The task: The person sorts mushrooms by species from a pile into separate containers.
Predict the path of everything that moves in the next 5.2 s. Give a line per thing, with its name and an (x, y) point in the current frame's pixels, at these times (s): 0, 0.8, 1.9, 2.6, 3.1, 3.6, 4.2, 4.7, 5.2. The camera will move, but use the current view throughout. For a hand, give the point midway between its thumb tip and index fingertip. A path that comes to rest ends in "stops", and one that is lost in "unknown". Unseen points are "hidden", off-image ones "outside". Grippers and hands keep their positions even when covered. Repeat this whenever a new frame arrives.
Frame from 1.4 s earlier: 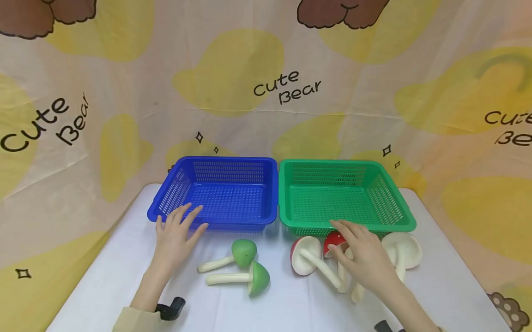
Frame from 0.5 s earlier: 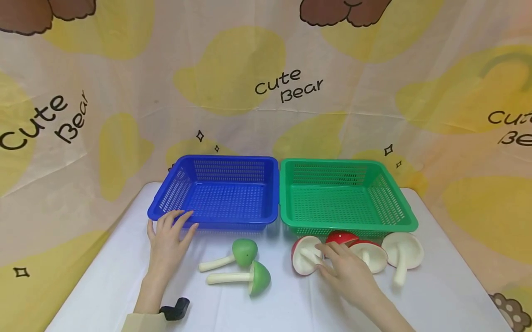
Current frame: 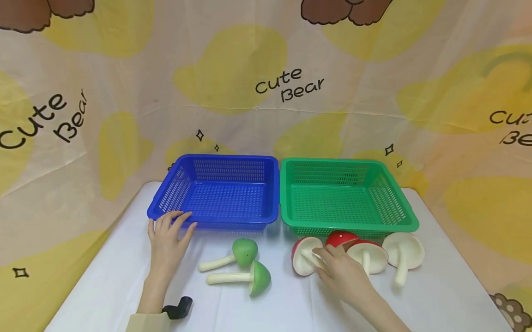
red-capped toy mushroom: (310, 257) (309, 258) (299, 235) (270, 206) (249, 188) (233, 187) (231, 199) (231, 204) (229, 208)
right hand: (313, 263) (317, 265) (308, 243) (277, 211) (257, 193) (241, 190) (238, 201) (237, 206) (238, 206)

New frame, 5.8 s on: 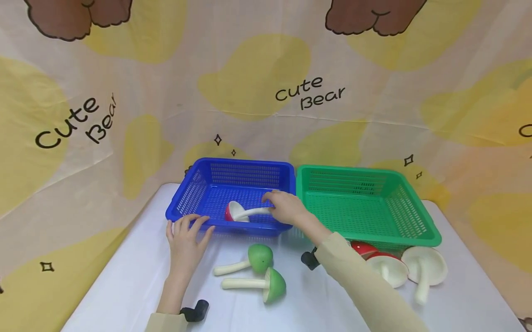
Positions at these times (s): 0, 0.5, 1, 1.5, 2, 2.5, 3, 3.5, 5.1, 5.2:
red-capped toy mushroom: (362, 250) (362, 250) (362, 250) (362, 250) (362, 250) (362, 250) (366, 264) (363, 262) (352, 259) (350, 259)
right hand: (263, 205) (281, 204) (298, 212) (319, 226) (339, 243) (356, 259) (358, 271) (354, 271) (349, 271) (347, 271)

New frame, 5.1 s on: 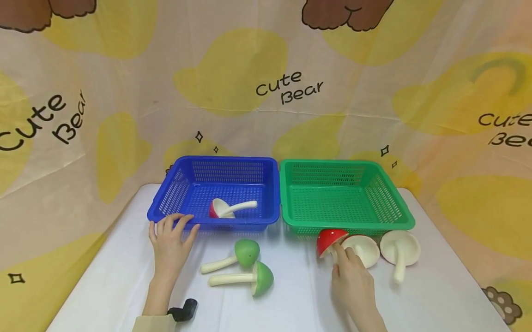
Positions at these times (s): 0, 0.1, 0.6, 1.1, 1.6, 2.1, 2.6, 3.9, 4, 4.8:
red-capped toy mushroom: (333, 244) (331, 245) (323, 246) (316, 241) (307, 219) (278, 201) (255, 186) (238, 188) (240, 189) (240, 194)
right hand: (333, 260) (332, 260) (324, 261) (318, 255) (311, 234) (284, 212) (261, 195) (245, 192) (245, 191) (244, 197)

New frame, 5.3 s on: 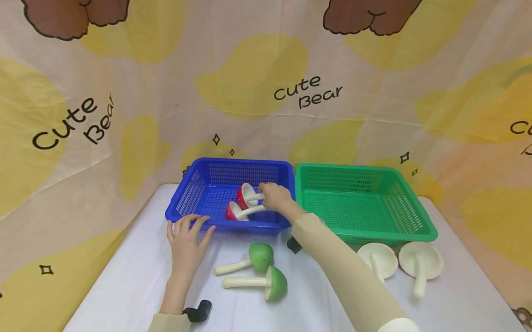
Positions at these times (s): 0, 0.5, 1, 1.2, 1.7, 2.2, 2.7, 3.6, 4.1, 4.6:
right hand: (260, 197) (266, 192) (278, 199) (286, 202) (307, 213) (329, 230) (344, 244) (374, 265) (375, 269) (375, 270)

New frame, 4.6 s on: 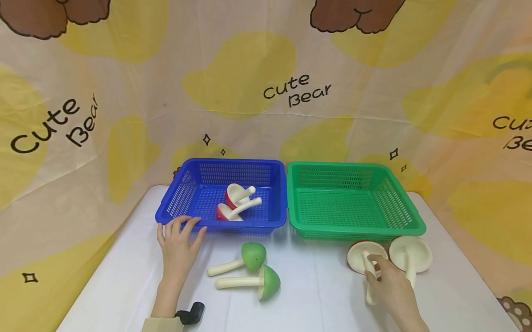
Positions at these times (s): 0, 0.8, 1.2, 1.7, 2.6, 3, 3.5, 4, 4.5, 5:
red-capped toy mushroom: (367, 260) (366, 260) (365, 251) (351, 234) (289, 187) (274, 174) (261, 169) (261, 177) (257, 192) (257, 198)
right hand: (366, 266) (365, 267) (364, 260) (351, 243) (287, 194) (273, 178) (258, 172) (258, 179) (258, 185) (258, 192)

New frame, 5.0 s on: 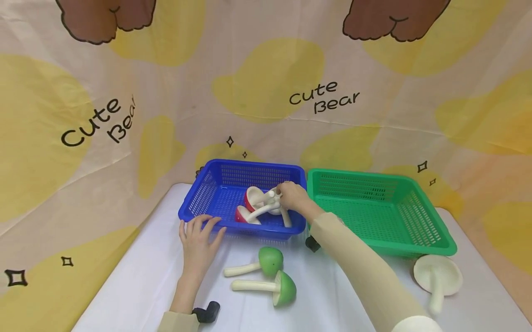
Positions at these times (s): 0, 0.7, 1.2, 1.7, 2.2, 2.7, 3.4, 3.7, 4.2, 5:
right hand: (277, 196) (284, 193) (296, 202) (323, 216) (359, 241) (394, 262) (427, 274) (432, 277) (431, 281) (432, 284)

